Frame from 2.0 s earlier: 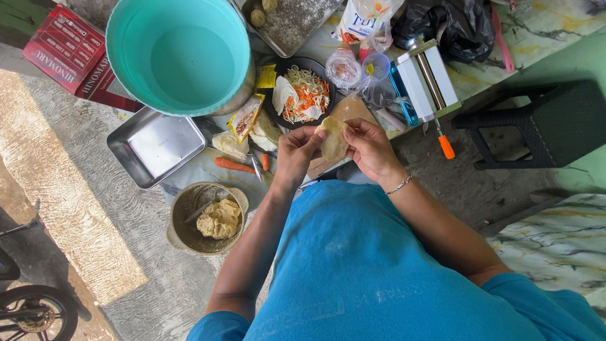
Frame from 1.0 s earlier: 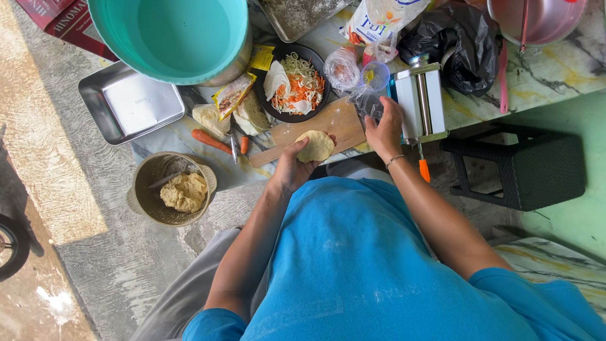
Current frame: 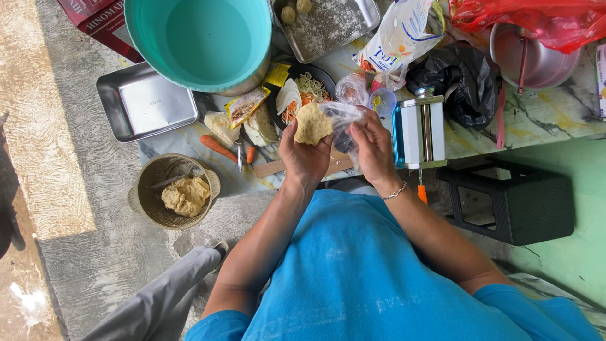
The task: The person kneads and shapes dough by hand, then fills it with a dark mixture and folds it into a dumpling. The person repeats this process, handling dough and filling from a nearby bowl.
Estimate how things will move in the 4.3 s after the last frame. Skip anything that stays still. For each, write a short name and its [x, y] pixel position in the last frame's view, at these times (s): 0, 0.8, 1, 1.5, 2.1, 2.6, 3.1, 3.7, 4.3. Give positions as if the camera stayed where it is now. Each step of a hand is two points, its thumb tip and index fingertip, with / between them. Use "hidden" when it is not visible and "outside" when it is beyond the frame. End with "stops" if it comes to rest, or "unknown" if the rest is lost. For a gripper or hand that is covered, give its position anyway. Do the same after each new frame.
flattened dough disc: [312, 124] [293, 130] [299, 132] [305, 141] [297, 133] [304, 142] [305, 142] [314, 141] [318, 138]
clear plastic bag of dark sprinkles: [345, 130] [343, 141] [347, 147] [352, 140] [338, 151] [350, 158] [353, 145] [356, 131] [353, 128]
left hand: [292, 120]/[310, 105] [275, 130]/[290, 112] [283, 132]/[299, 114] [315, 150]/[319, 128] [324, 137]/[306, 113] [332, 154]/[319, 125] [296, 141]/[307, 125] [288, 129]/[320, 121] [294, 126]/[328, 120]
right hand: [354, 124]/[349, 131] [351, 139]/[342, 116] [352, 139]/[336, 116] [338, 139]/[346, 119] [339, 151]/[339, 126] [368, 136]/[333, 127] [356, 143]/[350, 120] [346, 128]/[343, 119] [346, 124]/[340, 113]

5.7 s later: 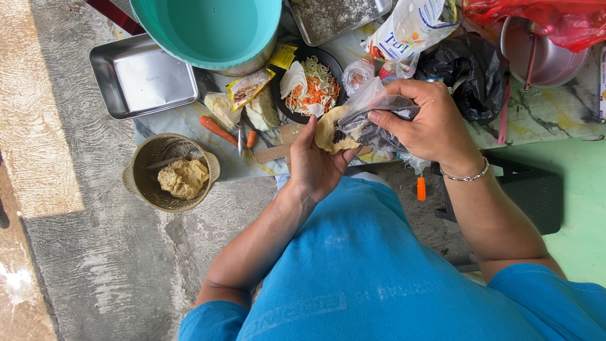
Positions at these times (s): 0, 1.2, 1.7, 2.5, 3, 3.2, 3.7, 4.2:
flattened dough disc: [336, 131] [334, 132] [335, 132] [328, 133] [312, 128] stops
clear plastic bag of dark sprinkles: [379, 120] [380, 124] [381, 123] [380, 157] [379, 164] [364, 188] [354, 180] [383, 134]
left hand: [312, 117]/[346, 112] [311, 115]/[346, 100] [310, 116]/[342, 101] [303, 118]/[331, 102] [287, 114]/[314, 98] [289, 116]/[316, 101] stops
right hand: [369, 117]/[372, 105] [369, 119]/[371, 110] [377, 116]/[375, 106] [398, 130]/[361, 135] [401, 137]/[355, 140] [367, 153]/[342, 170] [359, 176]/[348, 175] [387, 132]/[381, 134]

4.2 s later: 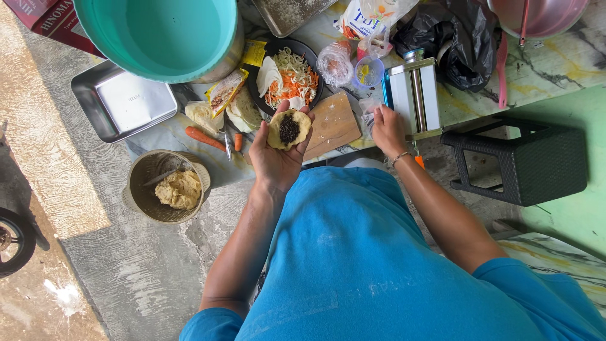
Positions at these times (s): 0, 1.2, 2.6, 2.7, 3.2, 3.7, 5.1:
flattened dough disc: [289, 130] [300, 141] [307, 148] [307, 148] [307, 147] [307, 148] [316, 160]
clear plastic bag of dark sprinkles: [371, 112] [344, 122] stops
left hand: [261, 121]/[286, 101] [270, 129]/[299, 108] [274, 135]/[309, 117] [274, 135]/[309, 116] [276, 133]/[311, 115] [277, 132]/[316, 118] [296, 138]/[328, 139]
right hand: [376, 109]/[370, 112] [325, 156]/[317, 133] [319, 156]/[319, 138] [322, 162]/[320, 142] [331, 147]/[324, 145] [321, 150]/[322, 144] [327, 159]/[322, 159]

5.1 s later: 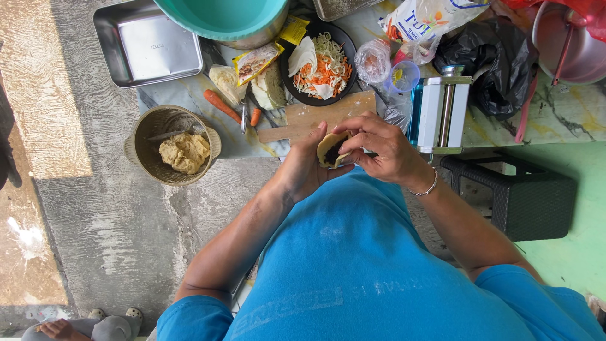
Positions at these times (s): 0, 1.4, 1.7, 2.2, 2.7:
flattened dough disc: [334, 150] [336, 133] [337, 129] stops
left hand: [320, 123]/[350, 133] [317, 115]/[345, 108] stops
right hand: [347, 151]/[344, 150] [345, 148]/[348, 141] [351, 150]/[333, 141] [340, 147]/[346, 139] [340, 145]/[349, 141]

